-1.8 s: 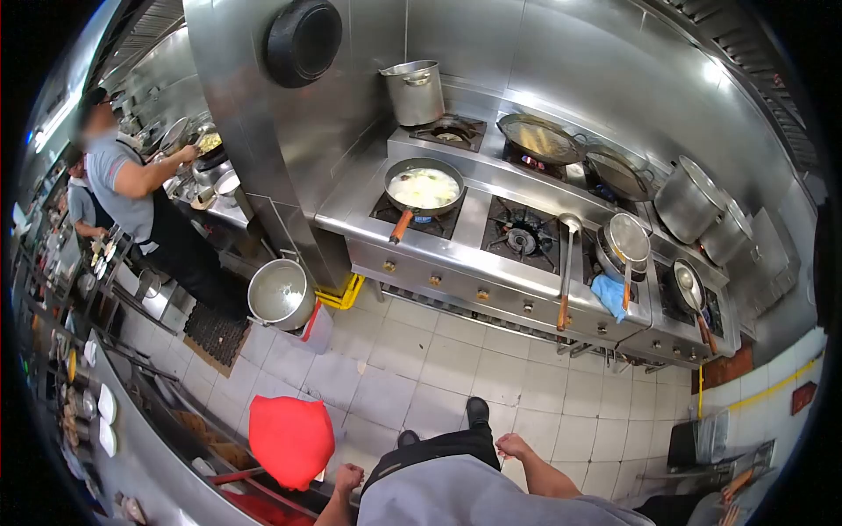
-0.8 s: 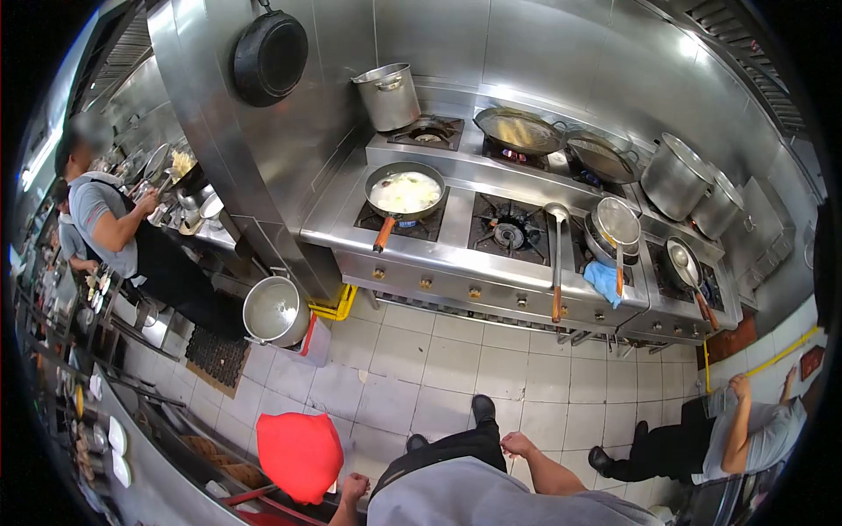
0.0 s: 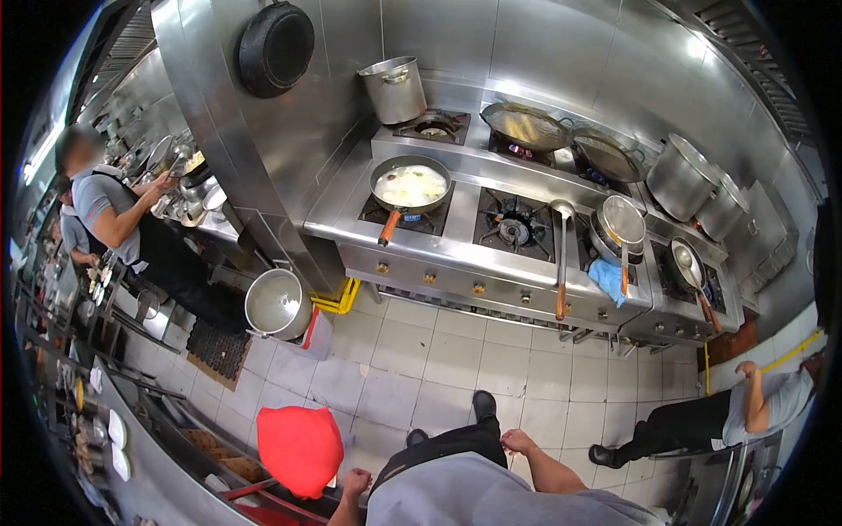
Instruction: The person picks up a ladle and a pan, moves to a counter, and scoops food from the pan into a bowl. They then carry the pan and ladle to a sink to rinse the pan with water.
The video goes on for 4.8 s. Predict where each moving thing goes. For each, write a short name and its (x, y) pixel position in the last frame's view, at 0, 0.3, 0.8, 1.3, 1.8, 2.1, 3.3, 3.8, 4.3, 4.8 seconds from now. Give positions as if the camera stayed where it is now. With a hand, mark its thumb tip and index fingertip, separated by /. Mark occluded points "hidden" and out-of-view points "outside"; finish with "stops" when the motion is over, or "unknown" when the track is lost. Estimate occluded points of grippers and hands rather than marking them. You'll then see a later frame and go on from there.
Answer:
long metal ladle with wooden handle: (563, 258) (563, 258) (563, 258) (563, 258) (563, 258) (572, 241) (573, 324) (567, 323) stops
left hand: (368, 471)/(368, 472) (368, 472)/(368, 474) (367, 470)/(368, 472) (381, 479)/(383, 479) (390, 485)/(390, 485) (406, 487)/(406, 488) (412, 463)/(412, 466) (417, 461)/(417, 464) (413, 460)/(412, 463) (420, 451)/(418, 454)
right hand: (499, 438)/(501, 439) (499, 440)/(500, 441) (502, 437)/(503, 440) (530, 395)/(529, 394) (552, 312)/(558, 311) (564, 279)/(565, 282) (559, 351)/(561, 361) stops

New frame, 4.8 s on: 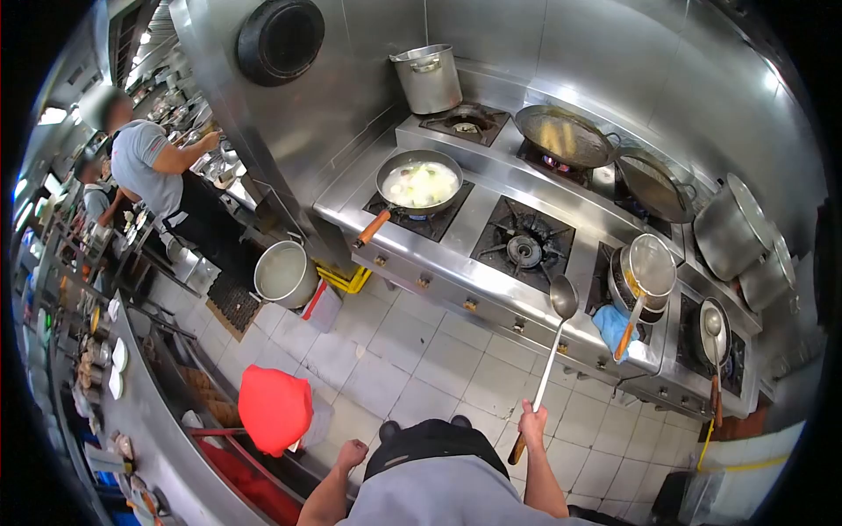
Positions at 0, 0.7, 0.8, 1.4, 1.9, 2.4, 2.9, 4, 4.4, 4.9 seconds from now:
long metal ladle with wooden handle: (547, 368) (555, 365) (555, 365) (517, 364) (493, 349) (489, 345) (501, 360) (510, 394) (442, 449) (430, 448)
left hand: (366, 446)/(365, 447) (374, 428)/(373, 430) (374, 424)/(374, 426) (363, 364)/(362, 366) (341, 347)/(340, 351) (341, 355)/(341, 358) (354, 369)/(354, 371) (360, 351)/(359, 353) (357, 317)/(357, 319) (347, 342)/(347, 344)
right hand: (525, 397)/(526, 408) (539, 394)/(542, 404) (541, 393)/(543, 404) (495, 386)/(500, 400) (465, 367)/(465, 379) (461, 367)/(462, 378) (486, 380)/(484, 391) (482, 411)/(482, 422) (423, 457)/(419, 461) (415, 449)/(409, 452)

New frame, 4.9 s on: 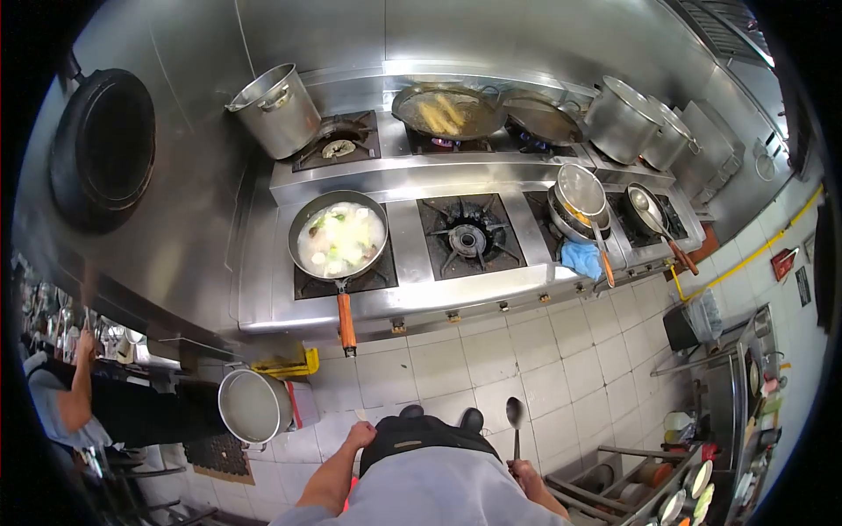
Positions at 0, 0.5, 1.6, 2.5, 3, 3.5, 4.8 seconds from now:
long metal ladle with wooden handle: (517, 447) (503, 424) (557, 459) (532, 453) (542, 449) (538, 454) (565, 443)
left hand: (374, 428)/(373, 429) (382, 446)/(383, 448) (471, 447)/(463, 444) (416, 494)/(411, 493) (420, 513)/(417, 513) (416, 483)/(414, 483) (452, 461)/(445, 461)
right hand: (506, 457)/(505, 463) (518, 439)/(524, 444) (555, 465)/(560, 469) (536, 470)/(540, 471) (543, 466)/(547, 472) (541, 467)/(541, 469) (563, 450)/(566, 454)

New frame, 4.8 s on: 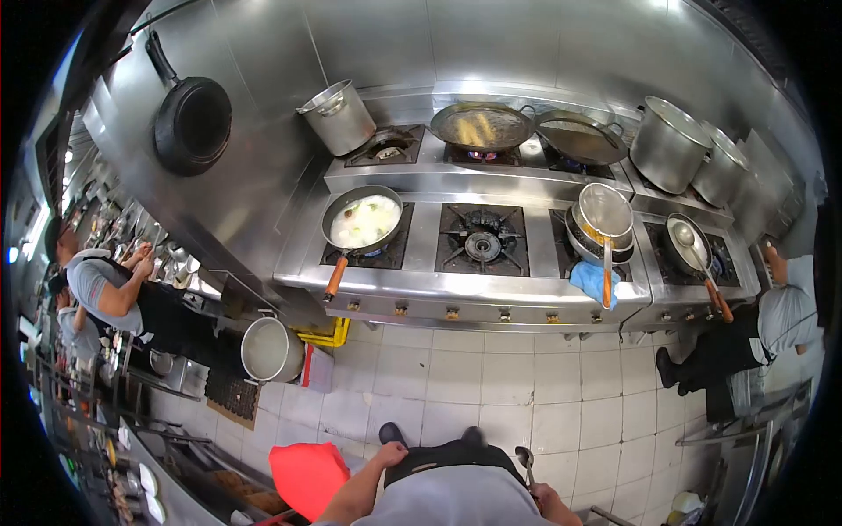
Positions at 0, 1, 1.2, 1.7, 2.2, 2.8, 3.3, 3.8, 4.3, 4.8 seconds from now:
long metal ladle with wooden handle: (530, 477) (530, 467) (529, 480) (527, 468) (533, 463) (517, 466) (536, 469) (530, 462) stops
left hand: (407, 449)/(404, 448) (407, 444)/(403, 442) (406, 441)/(401, 440) (409, 448)/(405, 447) (391, 452)/(389, 455) (390, 438)/(388, 439) (396, 451)/(393, 452) stops

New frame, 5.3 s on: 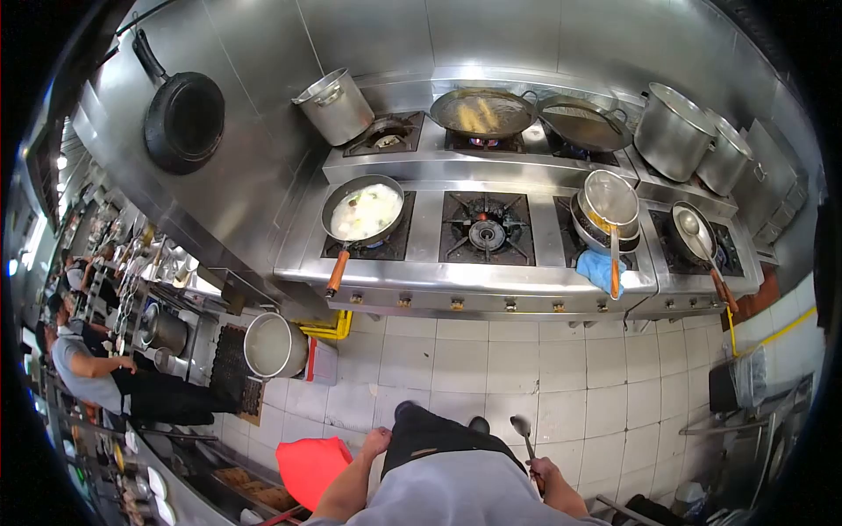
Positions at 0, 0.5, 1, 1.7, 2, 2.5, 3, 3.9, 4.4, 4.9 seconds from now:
long metal ladle with wooden handle: (531, 452) (519, 453) (491, 479) (453, 524) (461, 502) (490, 472) (482, 487) (506, 361) (499, 348) (490, 353)
left hand: (390, 429)/(389, 430) (379, 398)/(378, 400) (363, 345)/(361, 336) (366, 301)/(365, 301) (361, 300)/(364, 300) (355, 293)/(364, 297) (367, 327)/(366, 322) (377, 417)/(375, 418) (359, 398)/(360, 402) (366, 332)/(369, 336)
right hand: (526, 460)/(529, 466) (514, 461)/(512, 466) (486, 482)/(477, 487) outside/(438, 524) (459, 503)/(448, 505) (486, 472)/(479, 477) (476, 488)/(470, 493) (494, 395)/(500, 410) (485, 378)/(490, 391) (473, 385)/(476, 398)

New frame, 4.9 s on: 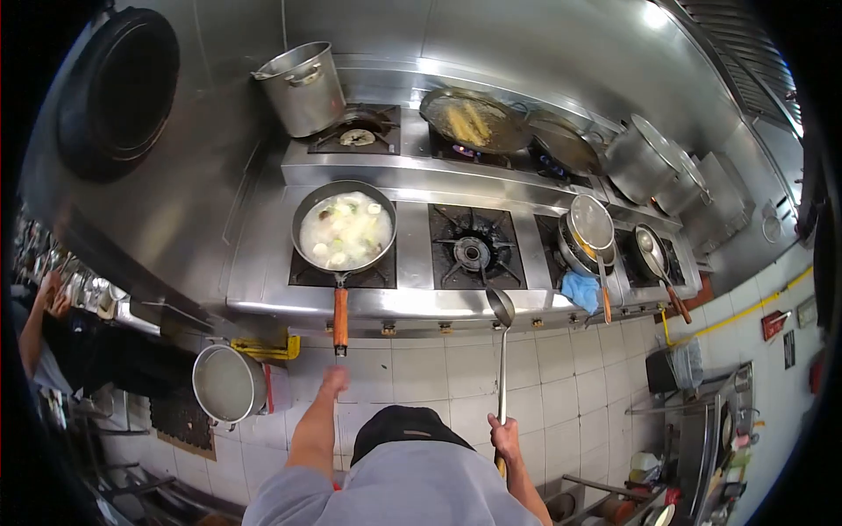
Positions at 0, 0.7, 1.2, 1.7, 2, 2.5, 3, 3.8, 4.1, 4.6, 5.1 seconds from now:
long metal ladle with wooden handle: (503, 381) (501, 443) (494, 489) (498, 473) (496, 481) (502, 477) (500, 474) (494, 482) (493, 478) (478, 443) (493, 446)
left hand: (343, 363)/(345, 366) (321, 324)/(330, 324) (324, 324)/(332, 326) (321, 323)/(336, 326) (320, 325)/(332, 326) (321, 326)/(332, 327) (322, 324)/(335, 328) (320, 322)/(334, 327) (339, 356)/(340, 358) (354, 421)/(350, 422) (365, 435)/(364, 438)
right hand: (490, 413)/(497, 426) (487, 466)/(488, 475) (476, 498)/(478, 505) (481, 486)/(483, 493) (481, 491)/(482, 500) (489, 488)/(487, 498) (488, 485)/(490, 494) (485, 495)/(484, 503) (475, 493)/(475, 499) (475, 476)/(477, 477) (492, 457)/(497, 464)

